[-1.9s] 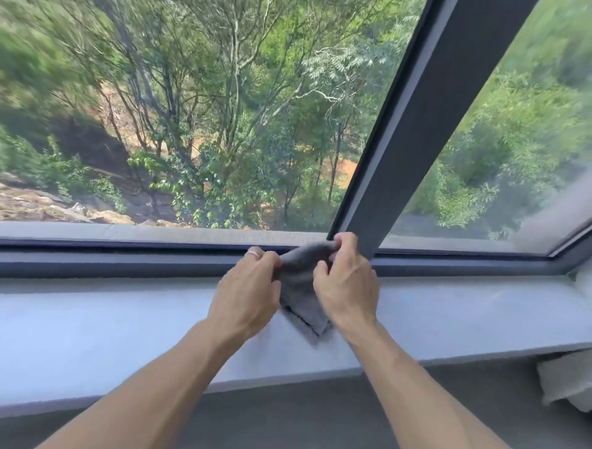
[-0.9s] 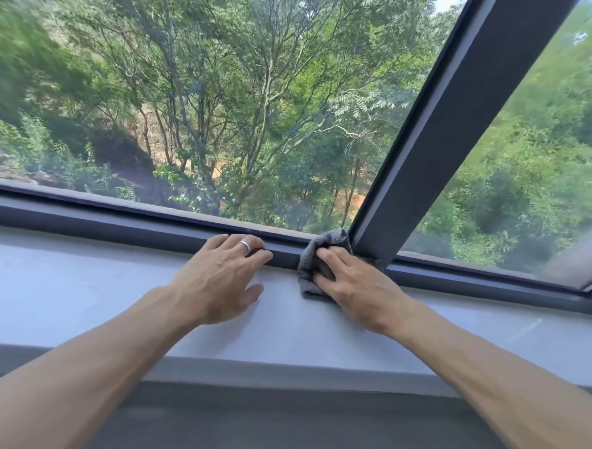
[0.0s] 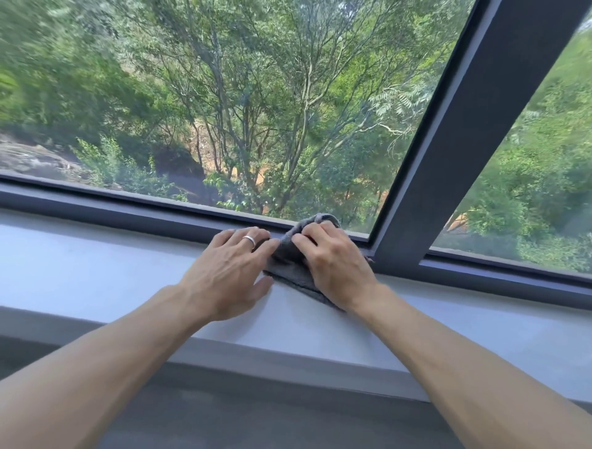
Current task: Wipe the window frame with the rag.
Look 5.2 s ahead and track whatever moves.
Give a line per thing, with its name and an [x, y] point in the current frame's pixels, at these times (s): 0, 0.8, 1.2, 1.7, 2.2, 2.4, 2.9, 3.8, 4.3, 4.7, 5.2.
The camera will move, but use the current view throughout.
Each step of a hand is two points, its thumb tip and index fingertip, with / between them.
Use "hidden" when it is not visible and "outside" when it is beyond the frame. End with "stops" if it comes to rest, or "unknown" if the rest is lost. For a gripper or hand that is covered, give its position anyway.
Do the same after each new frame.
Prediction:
dark gray rag: [305, 256] [267, 247] [247, 239] [217, 239] [220, 239] [187, 231] [135, 219] [66, 220] [28, 210] [1, 207] outside
left hand: [273, 277]/[273, 244] [225, 256]/[219, 220] [204, 249]/[201, 215] [157, 239]/[156, 200] [143, 234]/[151, 196] [114, 224]/[115, 185] [73, 212]/[76, 172] outside outside outside outside
right hand: [312, 250]/[301, 240] [264, 244]/[262, 224] [244, 238]/[235, 237] [214, 242]/[199, 234] [216, 248]/[203, 236] [183, 235]/[170, 227] [126, 225]/[116, 215] [67, 228]/[53, 215] [14, 213]/[22, 207] outside outside

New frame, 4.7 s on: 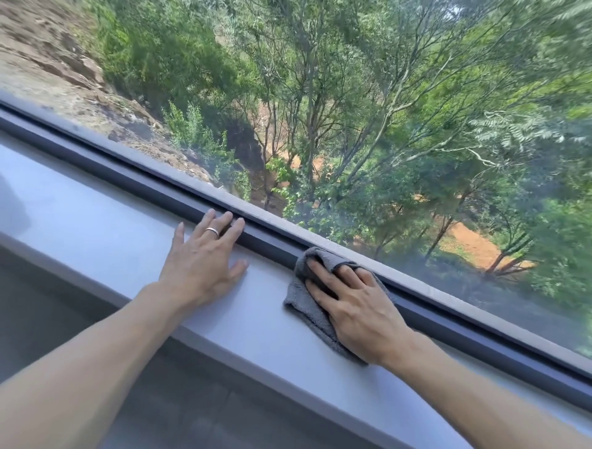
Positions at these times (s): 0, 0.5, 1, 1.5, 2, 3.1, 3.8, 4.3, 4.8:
dark gray rag: [328, 294] [260, 259] [223, 241] [227, 248] [178, 217] [132, 198] [109, 189] [62, 166] [28, 148]
left hand: [246, 256]/[241, 213] [224, 244]/[217, 202] [195, 230]/[193, 195] [152, 209]/[151, 177] [141, 203]/[142, 174] [58, 163]/[65, 137] [45, 160]/[63, 135] outside/[10, 108] outside/[8, 106]
right hand: [332, 300]/[310, 279] [263, 263]/[252, 250] [218, 236]/[212, 224] [230, 251]/[219, 235] [173, 220]/[170, 202] [127, 204]/[124, 193] [103, 196]/[105, 181] [52, 166]/[59, 159] [16, 144]/[29, 138]

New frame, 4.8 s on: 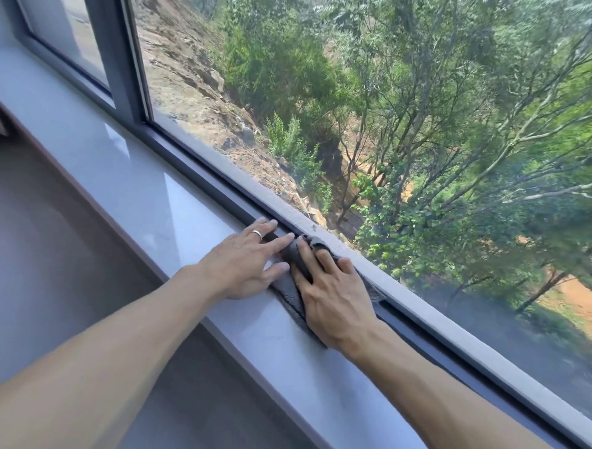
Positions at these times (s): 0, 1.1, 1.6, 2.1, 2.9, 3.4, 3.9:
dark gray rag: [311, 282] [259, 240] [241, 226] [227, 219] [193, 193] [179, 173] [149, 149]
left hand: [287, 260]/[292, 226] [235, 213]/[237, 186] [222, 202]/[229, 177] [175, 172]/[185, 150] [160, 159]/[180, 151] [149, 147]/[169, 130] [99, 124]/[137, 123]
right hand: [310, 285]/[303, 262] [260, 242]/[256, 223] [241, 228]/[241, 211] [226, 226]/[228, 212] [187, 194]/[196, 184] [176, 172]/[185, 165] [142, 143]/[145, 127]

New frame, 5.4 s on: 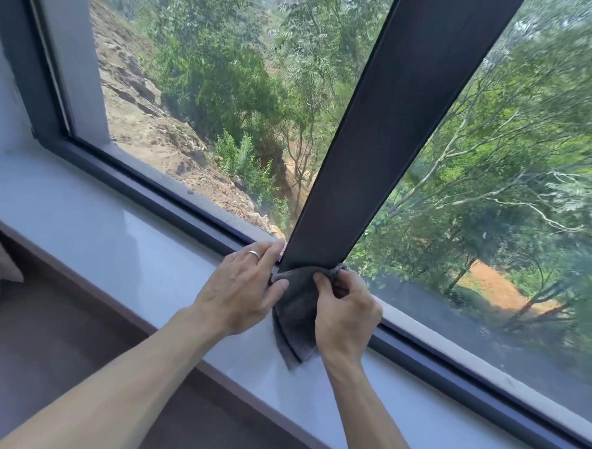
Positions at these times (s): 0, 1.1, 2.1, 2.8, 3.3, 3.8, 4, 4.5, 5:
dark gray rag: [300, 310] [336, 262] [386, 171] [392, 133] outside outside outside outside outside
left hand: [287, 279]/[282, 242] [332, 217]/[316, 168] [378, 120]/[352, 61] [394, 78]/[370, 9] outside outside outside outside outside
right hand: [321, 273]/[325, 278] [353, 219]/[358, 227] [412, 107]/[416, 113] [430, 56]/[435, 69] outside outside outside outside outside

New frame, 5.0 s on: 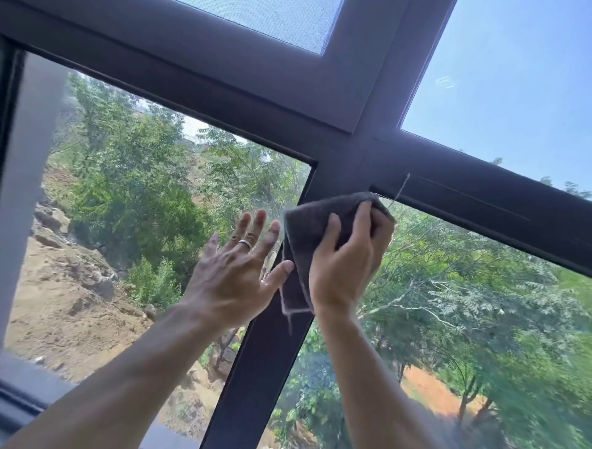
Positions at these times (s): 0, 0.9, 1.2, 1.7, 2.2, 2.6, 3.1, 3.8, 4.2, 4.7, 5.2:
dark gray rag: [324, 243] [327, 209] [314, 228] [293, 277] [294, 287] [284, 310] [255, 370] [242, 400] [224, 445] outside outside
left hand: [288, 257]/[276, 211] [276, 263]/[272, 214] [260, 288]/[249, 235] [250, 333]/[237, 279] [244, 385]/[226, 321] [236, 425]/[217, 359] [232, 443]/[210, 389] outside/[189, 438] outside outside outside
right hand: [335, 213]/[356, 203] [297, 215]/[305, 194] [287, 234]/[297, 220] [269, 287]/[278, 272] [266, 296]/[276, 279] [252, 319]/[262, 302] [224, 388]/[238, 363] [211, 413]/[229, 393] outside/[209, 446] outside outside/[199, 447]

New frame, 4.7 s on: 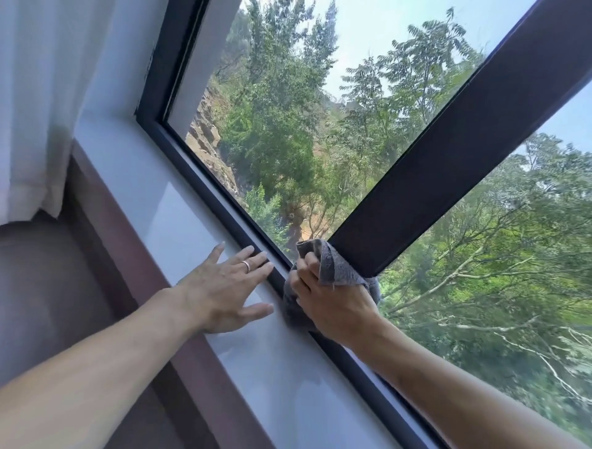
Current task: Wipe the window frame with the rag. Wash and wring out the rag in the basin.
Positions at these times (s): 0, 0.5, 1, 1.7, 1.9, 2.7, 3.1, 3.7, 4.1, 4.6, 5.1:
dark gray rag: [327, 278] [336, 261] [314, 284] [352, 384] outside hidden hidden hidden hidden hidden hidden
left hand: [275, 302]/[275, 257] [289, 296]/[285, 254] [282, 301]/[281, 250] [343, 377]/[342, 377] outside unknown
right hand: [313, 294]/[311, 265] [313, 271]/[318, 247] [290, 300]/[288, 266] [357, 336]/[356, 317] outside/[498, 442] unknown

